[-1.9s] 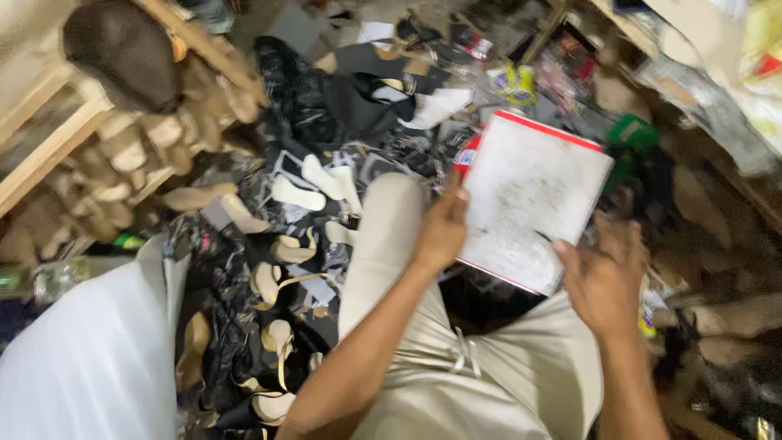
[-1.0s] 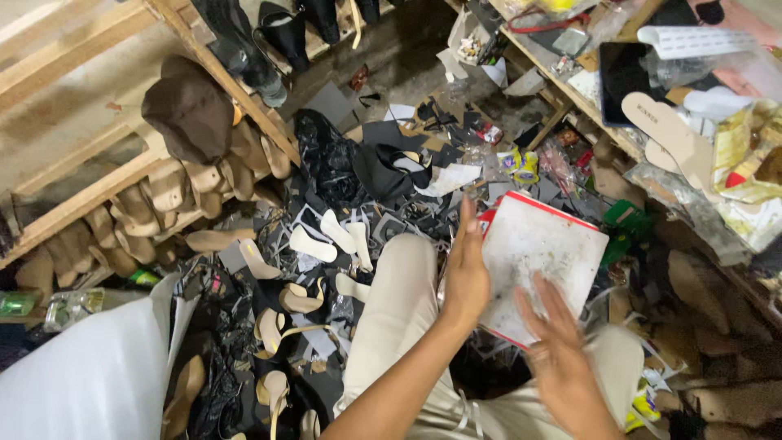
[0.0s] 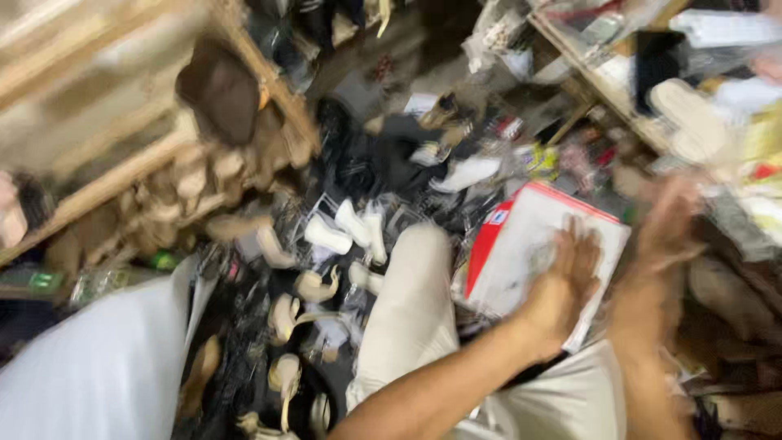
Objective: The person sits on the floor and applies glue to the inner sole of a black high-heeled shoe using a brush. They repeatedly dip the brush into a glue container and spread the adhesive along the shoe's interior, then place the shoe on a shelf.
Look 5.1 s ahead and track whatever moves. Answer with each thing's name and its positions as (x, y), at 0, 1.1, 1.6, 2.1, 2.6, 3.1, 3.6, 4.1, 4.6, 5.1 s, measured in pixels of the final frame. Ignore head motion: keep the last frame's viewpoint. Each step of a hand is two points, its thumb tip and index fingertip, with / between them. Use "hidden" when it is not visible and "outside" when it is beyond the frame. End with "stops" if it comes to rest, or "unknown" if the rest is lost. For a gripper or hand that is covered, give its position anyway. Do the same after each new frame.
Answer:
white board with red edge: (546, 259) (612, 273) stops
left hand: (552, 270)/(582, 240) (561, 196)/(572, 171) (595, 179)/(591, 174) (571, 183)/(574, 159) (532, 149)/(554, 132) (552, 211)/(559, 199) (554, 171)/(534, 140) (572, 166)/(545, 156) (643, 220)/(619, 179) (485, 270)/(483, 239)
right hand: (624, 238)/(655, 191) (634, 227)/(627, 169) (639, 197)/(615, 161) (614, 214)/(602, 173) (579, 224)/(579, 184) (613, 211)/(600, 180) (534, 279)/(541, 241) (543, 268)/(544, 269) (691, 198)/(659, 198) outside

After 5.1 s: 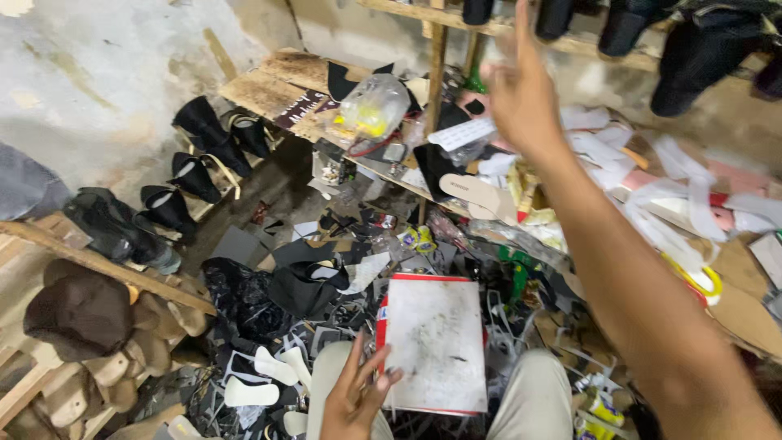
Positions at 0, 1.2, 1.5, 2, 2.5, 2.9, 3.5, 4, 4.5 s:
black pointed high-heeled shoe: hidden (414, 270) (437, 333) (394, 328) (412, 337) (421, 354) stops
yellow glue container: (528, 189) (528, 189) (528, 189) (530, 180) (540, 184) (553, 188) (591, 218) (520, 271) (504, 223)
glue brush with red-tipped handle: (524, 198) (524, 198) (524, 198) (536, 190) (549, 182) (570, 186) (611, 216) (536, 280) (697, 177)
bunch of white foam strips: hidden hidden hidden hidden hidden (526, 154) (519, 155) (513, 166) (513, 166)
left hand: (380, 376)/(372, 346) (415, 292)/(405, 262) (426, 341)/(409, 306) (388, 342)/(374, 311) (391, 341)/(384, 325) (480, 241)/(466, 214) (543, 175)/(541, 146) (510, 305)/(499, 238) (500, 253)/(476, 200)
right hand: (494, 72)/(530, 8) (464, 377)/(455, 326) (550, 224)/(546, 204) (509, 210)/(554, 155) (534, 205)/(566, 167) (557, 212)/(576, 188) (604, 262)/(619, 223) (548, 313)/(543, 280) (677, 215)/(654, 197)

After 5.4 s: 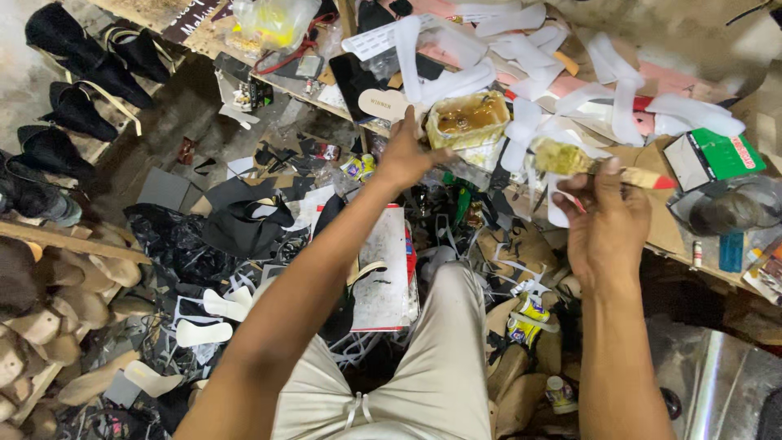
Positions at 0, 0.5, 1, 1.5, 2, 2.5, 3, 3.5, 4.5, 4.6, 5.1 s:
black pointed high-heeled shoe: (336, 275) (326, 268) (297, 275) (302, 296) (303, 284) (308, 275) (291, 274) (294, 278) (286, 296) (279, 294) (254, 303)
glue brush with red-tipped handle: (601, 169) (433, 225) (398, 245) (509, 81) (507, 71) (535, 104) (516, 123) (383, 270) (395, 266) (390, 279) (399, 280)
left hand: (450, 155)/(405, 102) (323, 262)/(305, 249) (306, 282)/(315, 268) (292, 306)/(325, 291) (282, 299)/(329, 293) (290, 284)/(329, 270) (278, 272)/(344, 270) (283, 273)/(344, 267) (276, 285)/(334, 266) (272, 285)/(330, 264) (259, 302)/(306, 263)
right hand: (619, 164)/(598, 170) (424, 230)/(424, 218) (403, 247)/(396, 229) (500, 94)/(504, 87) (499, 86)/(508, 82) (521, 107)/(524, 118) (537, 138)/(519, 125) (385, 276)/(356, 244) (373, 281)/(364, 254) (369, 294)/(357, 267) (365, 291)/(359, 263)

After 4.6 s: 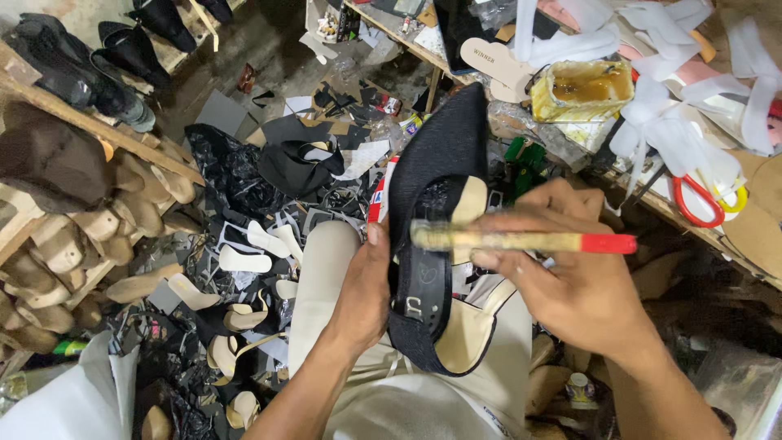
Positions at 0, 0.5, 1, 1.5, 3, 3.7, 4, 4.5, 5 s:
black pointed high-heeled shoe: (437, 229) (427, 229) (424, 214) (424, 228) (390, 238) (391, 206) (410, 221) (456, 226) (477, 234)
glue brush with red-tipped handle: (523, 240) (536, 243) (527, 213) (495, 234) (606, 69) (687, 76) (669, 91) (555, 304) (551, 302)
left hand: (373, 223)/(423, 215) (364, 238)/(400, 209) (380, 264)/(392, 201) (359, 234)/(408, 227) (332, 266)/(355, 242) (386, 272)/(343, 212) (386, 276)/(336, 207) (391, 274)/(362, 212) (407, 287)/(379, 223)
right hand: (489, 252)/(484, 221) (487, 248)/(489, 216) (479, 210)/(491, 196) (463, 248)/(452, 225) (601, 91)/(610, 83) (654, 91)/(658, 99) (652, 99)/(652, 103) (515, 298)/(506, 261) (489, 283)/(499, 247)

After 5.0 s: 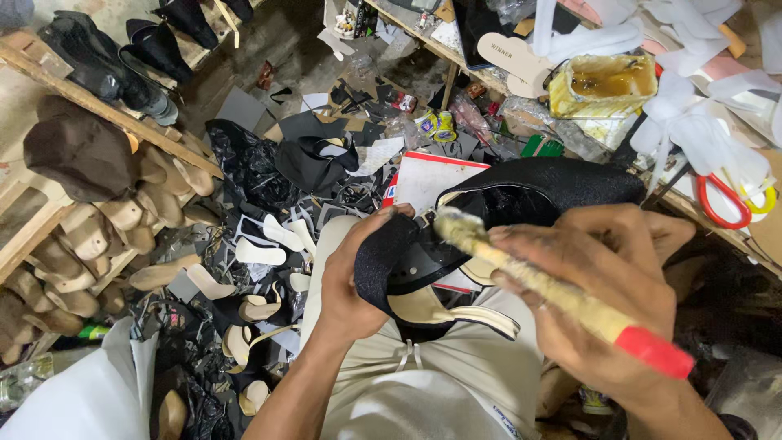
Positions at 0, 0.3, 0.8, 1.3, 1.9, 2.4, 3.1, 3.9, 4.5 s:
black pointed high-heeled shoe: (489, 226) (497, 220) (430, 261) (426, 246) (455, 297) (444, 294) (427, 187) (459, 213) (462, 214)
glue brush with red-tipped handle: (562, 293) (500, 343) (595, 337) (481, 355) (498, 310) (496, 309) (686, 158) (550, 223) (622, 224)
left hand: (417, 278)/(391, 213) (421, 275)/(400, 212) (387, 268)/(365, 196) (392, 298)/(397, 196) (382, 270)/(399, 193) (353, 251)/(378, 201) (394, 261)/(373, 225) (429, 286)/(376, 234) (422, 284)/(373, 226)
right hand: (500, 274)/(510, 237) (486, 332)/(464, 274) (506, 305)/(508, 251) (461, 317)/(441, 249) (479, 312)/(460, 245) (533, 337)/(470, 285) (661, 226)/(679, 205) (506, 234)/(511, 210) (591, 254)/(595, 226)

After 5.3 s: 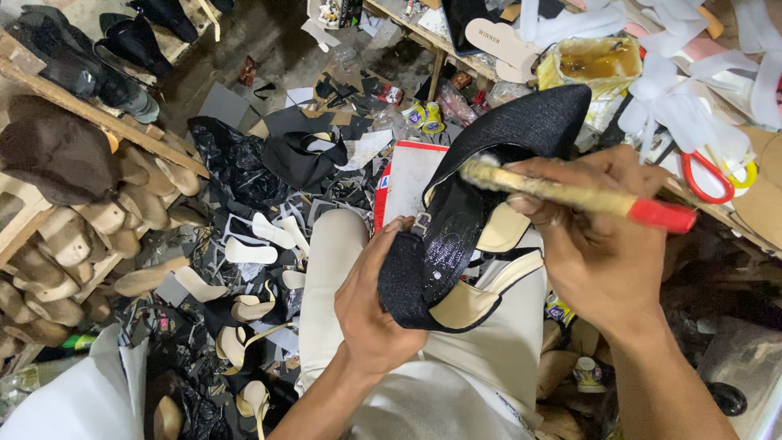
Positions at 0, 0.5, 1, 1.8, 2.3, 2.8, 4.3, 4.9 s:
black pointed high-heeled shoe: (477, 208) (446, 196) (428, 199) (448, 215) (447, 215) (450, 219) (452, 213) (440, 210)
glue brush with red-tipped handle: (577, 196) (612, 189) (597, 57) (594, 80) stops
white foam insole strip: hidden hidden hidden (724, 89) (720, 80) (689, 112) (422, 215) (427, 205)
left hand: (436, 280)/(388, 227) (410, 257)/(379, 209) (413, 246)/(383, 215) (409, 246)/(393, 200) (405, 243)/(391, 203) (405, 243)/(390, 200) (385, 216)/(386, 198) (391, 227)/(387, 199)
right hand: (522, 199)/(525, 172) (559, 197)/(563, 167) (614, 63)/(600, 52) (725, 103)/(741, 89) (718, 95)/(732, 92) (692, 127)/(708, 104) (432, 215)/(436, 203) (463, 196)/(421, 208)

